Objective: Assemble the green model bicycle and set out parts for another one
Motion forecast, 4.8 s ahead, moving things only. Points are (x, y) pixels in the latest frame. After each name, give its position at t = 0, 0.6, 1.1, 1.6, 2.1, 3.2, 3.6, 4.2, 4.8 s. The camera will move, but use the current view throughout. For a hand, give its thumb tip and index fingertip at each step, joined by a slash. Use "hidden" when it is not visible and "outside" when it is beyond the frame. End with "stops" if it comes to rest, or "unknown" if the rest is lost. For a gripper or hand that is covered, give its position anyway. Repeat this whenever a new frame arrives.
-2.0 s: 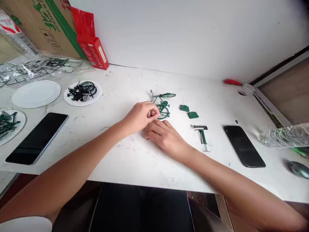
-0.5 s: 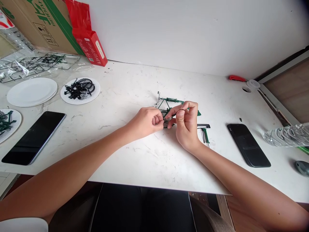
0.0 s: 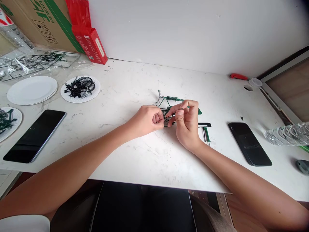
green model bicycle: (168, 107) (167, 107) (167, 107) (167, 107) (169, 107) (170, 106) (169, 105) (163, 99) (160, 95)
small black screwdriver: (176, 114) (175, 114) (173, 113) (174, 112) (174, 113) (172, 115) (173, 112) (173, 106) (169, 109)
left hand: (160, 124)/(160, 124) (160, 124)/(160, 124) (161, 123)/(160, 124) (159, 112)/(154, 111) (159, 117)/(158, 114) (156, 111)/(156, 112) (160, 108)/(161, 106) (161, 112)/(156, 99) (159, 108)/(155, 97)
right hand: (179, 109)/(180, 110) (177, 110)/(180, 109) (174, 111)/(175, 111) (173, 112)/(172, 110) (172, 111)/(174, 111) (179, 113)/(169, 116) (180, 110)/(172, 113) (175, 107)/(172, 105) (172, 111)/(167, 109)

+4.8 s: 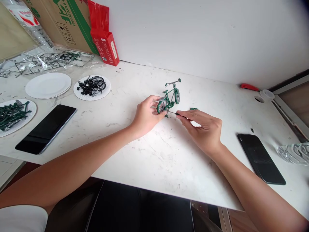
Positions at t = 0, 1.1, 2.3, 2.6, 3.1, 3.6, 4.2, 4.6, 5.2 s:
green model bicycle: (169, 99) (176, 99) (178, 97) (180, 95) (180, 97) (181, 97) (180, 95) (181, 95) (184, 96)
left hand: (167, 112)/(163, 101) (171, 116)/(169, 104) (167, 115)/(170, 104) (167, 112)/(173, 102) (169, 115)/(172, 104) (168, 115)/(172, 104) (169, 114)/(170, 102) (168, 114)/(171, 103) (171, 116)/(174, 104)
right hand: (180, 116)/(176, 114) (186, 114)/(186, 125) (176, 118)/(172, 125) (180, 111)/(175, 125) (177, 120)/(177, 126) (180, 113)/(176, 130) (177, 118)/(173, 127) (179, 113)/(176, 128) (177, 120)/(176, 133)

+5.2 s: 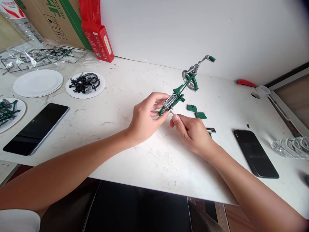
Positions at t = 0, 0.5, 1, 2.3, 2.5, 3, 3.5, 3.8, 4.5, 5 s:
green model bicycle: (180, 92) (181, 92) (176, 93) (182, 102) (183, 102) (185, 103) (183, 104) (183, 105) (183, 107) (185, 108)
small black screwdriver: (173, 114) (175, 114) (188, 109) (189, 118) (190, 118) (190, 118) (189, 119) (189, 119) (185, 118) (185, 119)
left hand: (167, 113)/(170, 100) (166, 113)/(171, 101) (166, 112)/(167, 101) (171, 121)/(173, 105) (172, 122)/(174, 102) (173, 123)/(175, 108) (175, 124)/(176, 109) (172, 125)/(176, 105) (172, 111)/(168, 123) (172, 112)/(172, 119)
right hand: (173, 117)/(173, 130) (175, 111)/(176, 129) (181, 110)/(175, 116) (175, 115)/(176, 116) (176, 115)/(177, 116) (177, 114)/(177, 116) (176, 115)/(177, 117) (176, 115)/(176, 118) (173, 117)/(172, 119) (174, 116)/(172, 118)

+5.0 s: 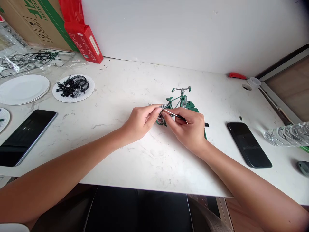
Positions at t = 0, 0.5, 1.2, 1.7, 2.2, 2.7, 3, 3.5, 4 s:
green model bicycle: (175, 105) (178, 103) (180, 101) (180, 100) (169, 95) (163, 92) (162, 92) (142, 71) outside
small black screwdriver: (176, 116) (178, 118) (179, 119) (180, 119) (183, 109) (176, 112) (174, 115) (170, 116) (168, 116)
left hand: (162, 109)/(164, 116) (162, 112)/(168, 111) (166, 117)/(172, 108) (163, 113)/(170, 106) (155, 98)/(157, 101) (151, 98)/(152, 102) (150, 98)/(152, 102) (126, 78)/(130, 76) outside
right hand: (165, 114)/(163, 116) (165, 115)/(163, 115) (166, 116)/(164, 116) (166, 115)/(162, 114) (170, 107)/(174, 111) (163, 114)/(167, 115) (163, 116)/(167, 118) (160, 114)/(162, 119) (157, 115)/(160, 122)

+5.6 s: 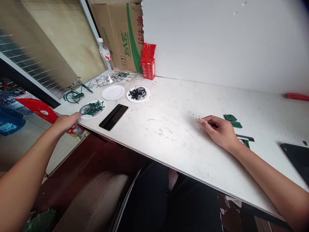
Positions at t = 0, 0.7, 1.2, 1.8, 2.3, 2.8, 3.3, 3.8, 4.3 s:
small black screwdriver: (210, 123) (209, 124) (209, 124) hidden hidden (214, 121) stops
white paper plate: (93, 110) (90, 114) (103, 110) (121, 105) (173, 121) (187, 126) (164, 115) (114, 88) (116, 90)
pile of green bicycle parts: (93, 108) (88, 111) (99, 108) (114, 103) (165, 118) (187, 125) (194, 125) stops
left hand: (84, 114)/(76, 118) (85, 122)/(83, 126) unknown
right hand: (199, 121)/(201, 126) (198, 122)/(201, 128) (198, 122)/(200, 127) (234, 102)/(230, 110) (247, 98)/(240, 108) (207, 118)/(202, 122) stops

